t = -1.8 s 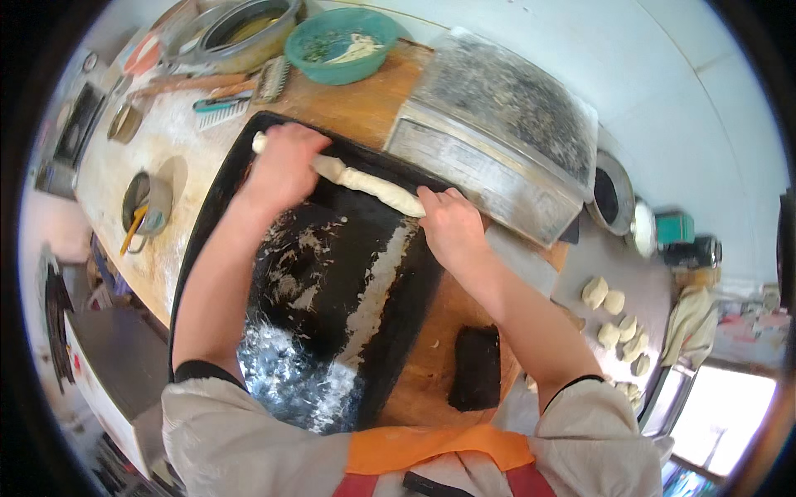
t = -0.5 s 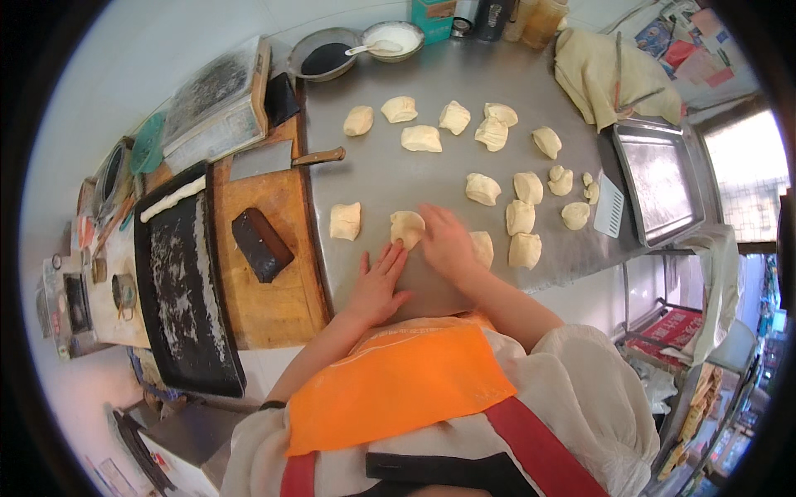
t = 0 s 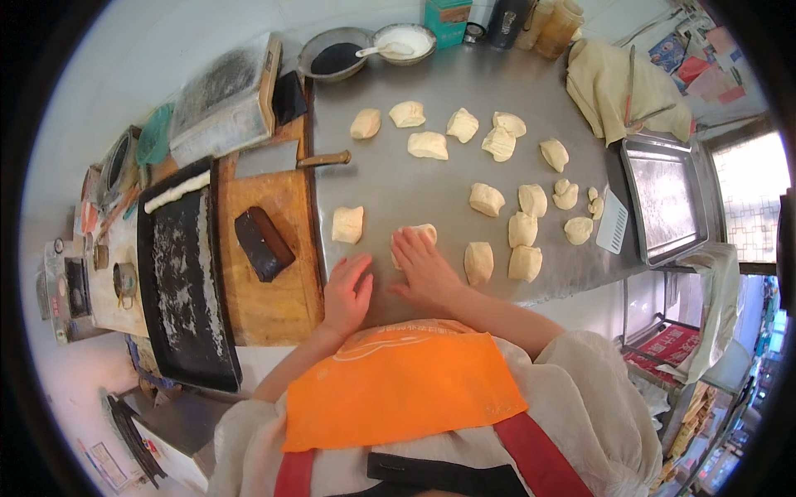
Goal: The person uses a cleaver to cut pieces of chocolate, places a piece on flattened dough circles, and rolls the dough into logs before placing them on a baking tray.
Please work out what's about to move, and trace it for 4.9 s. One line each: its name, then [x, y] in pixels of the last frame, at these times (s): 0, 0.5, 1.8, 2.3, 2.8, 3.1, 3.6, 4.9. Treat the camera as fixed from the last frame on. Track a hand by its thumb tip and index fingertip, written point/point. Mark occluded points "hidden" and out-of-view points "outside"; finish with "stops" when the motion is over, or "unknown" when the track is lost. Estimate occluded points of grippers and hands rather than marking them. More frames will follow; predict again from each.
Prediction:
cleaver with wooden handle: [281, 159] [281, 159] [281, 159] [281, 159] [281, 159] [281, 159] [281, 159] [261, 231]
left hand: [368, 276]/[368, 257] [406, 262]/[407, 230] [417, 249]/[414, 210] [404, 292]/[403, 256] [405, 258]/[404, 225] [409, 249]/[408, 211] [406, 298]/[406, 259] [266, 250]/[263, 236]
right hand: [393, 288]/[394, 242] [407, 270]/[406, 221] [420, 273]/[424, 231] [411, 300]/[414, 256] [408, 265]/[417, 227] [410, 255]/[420, 216] [422, 305]/[424, 260] [300, 303]/[312, 297]

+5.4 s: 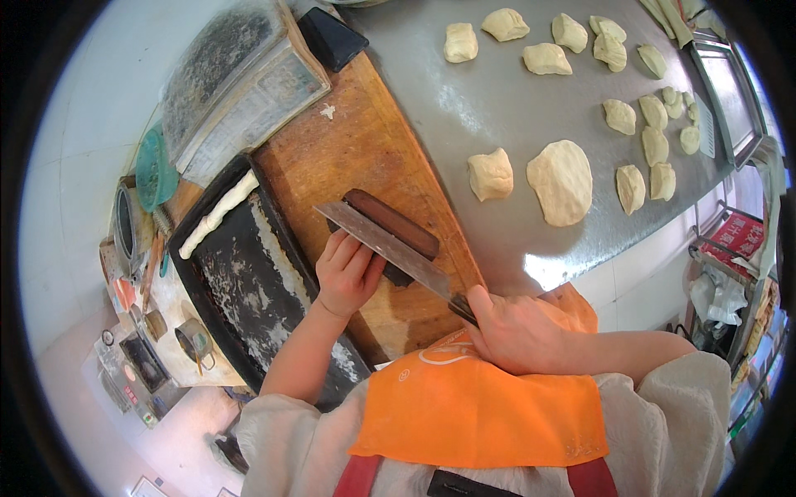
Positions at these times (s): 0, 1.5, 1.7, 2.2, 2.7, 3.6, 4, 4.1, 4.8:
cleaver with wooden handle: [393, 253] [390, 233] [406, 244] [448, 258] [367, 135] stops
dark brown chocolate slice: hidden [397, 219] [397, 219] [399, 209] [450, 260] [550, 153] [549, 172] [548, 171] [548, 165]
left hand: [379, 253]/[375, 239] [385, 250]/[378, 232] [386, 250]/[379, 233] [354, 195]/[345, 173] [462, 262]/[455, 250] [573, 194]/[560, 154] [547, 222]/[535, 186] [555, 230]/[549, 190] [533, 209]/[527, 200]
right hand: [475, 324]/[487, 316] [467, 296]/[473, 285] [482, 303]/[487, 295] [511, 305]/[518, 291] [448, 198]/[434, 165] [573, 164]/[569, 139] [562, 199]/[551, 172] [562, 198]/[557, 169] [543, 225]/[541, 194]

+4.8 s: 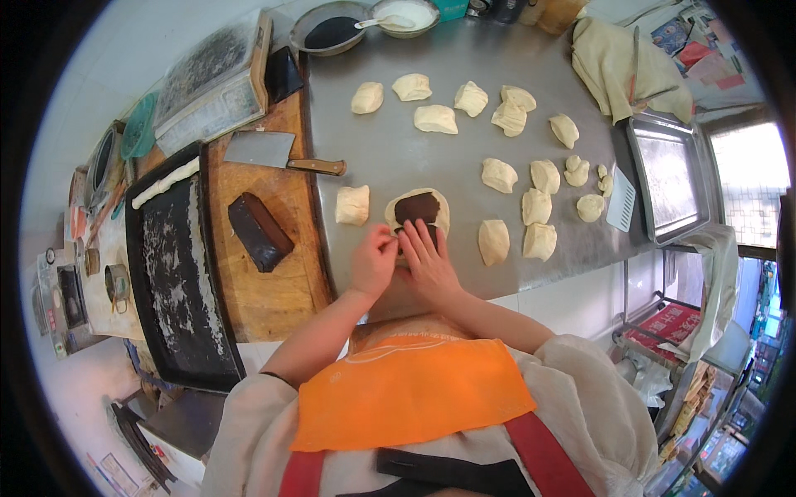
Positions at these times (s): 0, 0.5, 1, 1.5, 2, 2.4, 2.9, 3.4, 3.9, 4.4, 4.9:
piece of dough: [417, 216] [427, 209] [416, 205] [401, 204] [385, 235] [405, 217] [401, 242] [380, 238] [383, 226] [389, 245] [396, 235]
left hand: [393, 245]/[389, 237] [443, 232]/[435, 189] [414, 213]/[408, 190] [452, 219]/[448, 212] [457, 232]/[451, 213] [444, 239]/[436, 211] [427, 249]/[417, 210] [396, 237]/[385, 203] [406, 227]/[396, 206] [417, 233]/[408, 213] [412, 238]/[405, 220]
right hand: [403, 262]/[403, 234] [438, 151]/[446, 138] [457, 240]/[465, 216] [386, 208]/[392, 169] [367, 184]/[364, 168] [381, 273]/[382, 236] [398, 239]/[396, 217] [379, 209]/[371, 176] [361, 251]/[362, 237] [386, 229]/[383, 228] [397, 206]/[389, 177]

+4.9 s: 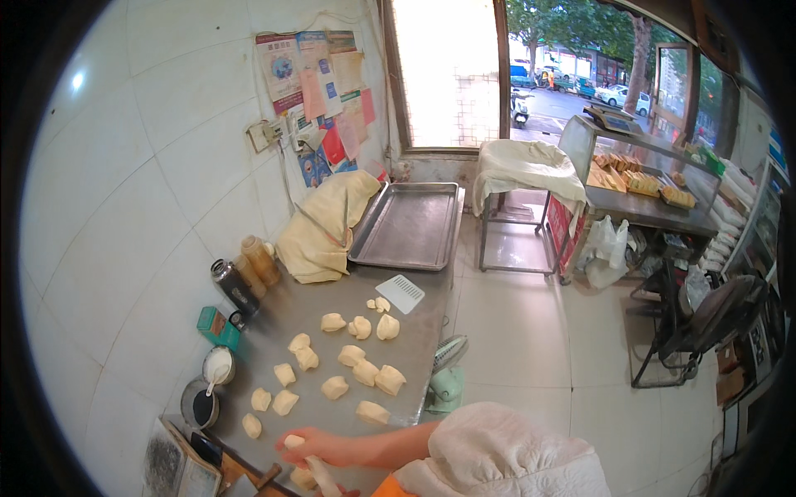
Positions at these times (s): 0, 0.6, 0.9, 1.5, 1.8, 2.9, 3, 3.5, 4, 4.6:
piece of dough: [313, 465] [337, 451] [360, 464] [355, 468] [369, 471] [362, 478] [341, 490] outside outside outside
left hand: [331, 459]/[329, 456] [322, 458]/[306, 451] [359, 478]/[337, 471] [369, 462]/[339, 458] [389, 475]/[356, 469] [373, 496]/[352, 489] outside unknown
right hand: [284, 453]/[274, 447] [327, 466]/[314, 452] [375, 492]/[349, 481] [384, 483]/[353, 464] [398, 477]/[363, 458] [388, 456]/[368, 449] [367, 472]/[351, 463] outside outside outside

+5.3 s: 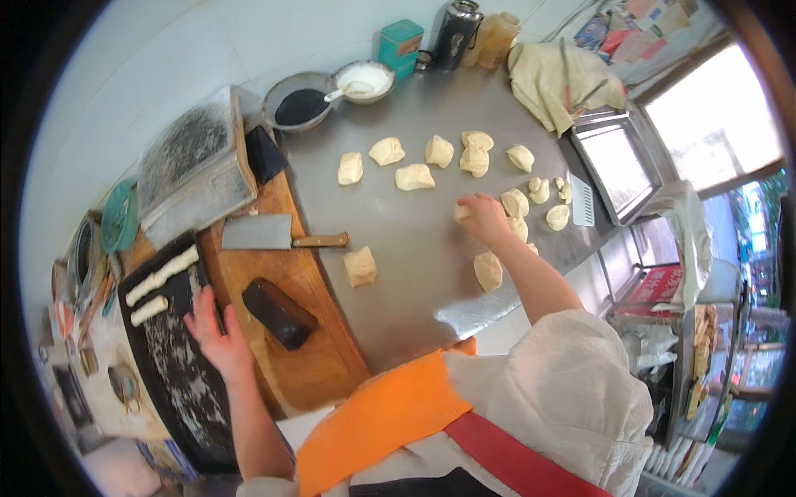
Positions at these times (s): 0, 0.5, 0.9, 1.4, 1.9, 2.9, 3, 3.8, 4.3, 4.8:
piece of dough: [465, 211] [427, 264] [427, 268] [422, 267] [426, 269] [410, 262] [413, 263] [428, 267] stops
cleaver with wooden handle: [274, 234] [274, 234] [274, 234] [274, 234] [274, 234] [274, 234] [274, 234] [274, 234] [293, 293] [285, 321]
left hand: [231, 310]/[211, 290] [421, 318]/[406, 293] [429, 302]/[414, 274] [422, 281]/[409, 252] unknown
right hand: [465, 226]/[458, 206] [419, 313]/[412, 275] [430, 306]/[420, 264] [429, 295]/[417, 250] [446, 319]/[435, 276] [422, 313]/[410, 277] [421, 319]/[408, 283] [372, 274]/[356, 248] [346, 339]/[346, 320] [340, 378]/[348, 367]

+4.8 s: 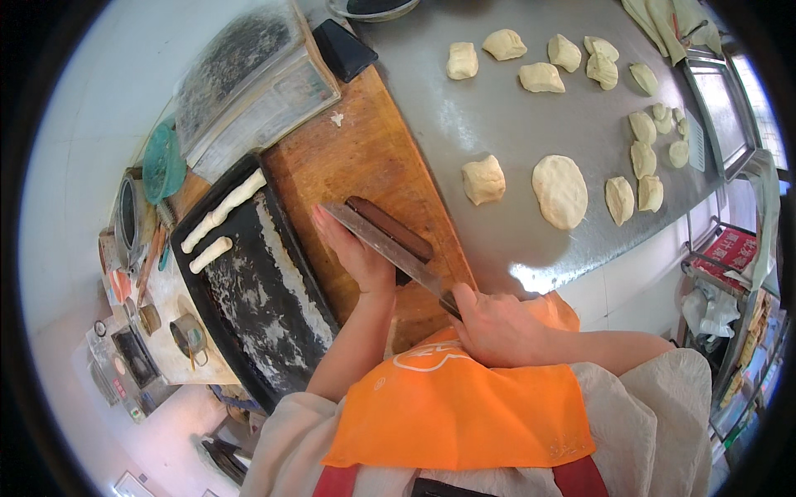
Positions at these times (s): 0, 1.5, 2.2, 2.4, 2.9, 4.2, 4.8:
cleaver with wooden handle: [391, 252] [394, 244] [388, 221] [376, 168] [368, 129] stops
dark brown chocolate slice: hidden [398, 222] [398, 222] [415, 216] [502, 221] [580, 185] [575, 186]
left hand: [357, 214]/[321, 200] [359, 210]/[321, 200] [343, 209]/[318, 194] [368, 194]/[343, 176] [403, 200]/[390, 191] [547, 228]/[542, 191] [559, 241]/[555, 203]
right hand: [457, 322]/[468, 309] [463, 303]/[467, 292] [444, 266]/[448, 253] [449, 195]/[444, 181] [473, 234]/[467, 194] [556, 206]/[551, 195] [567, 234]/[562, 204]

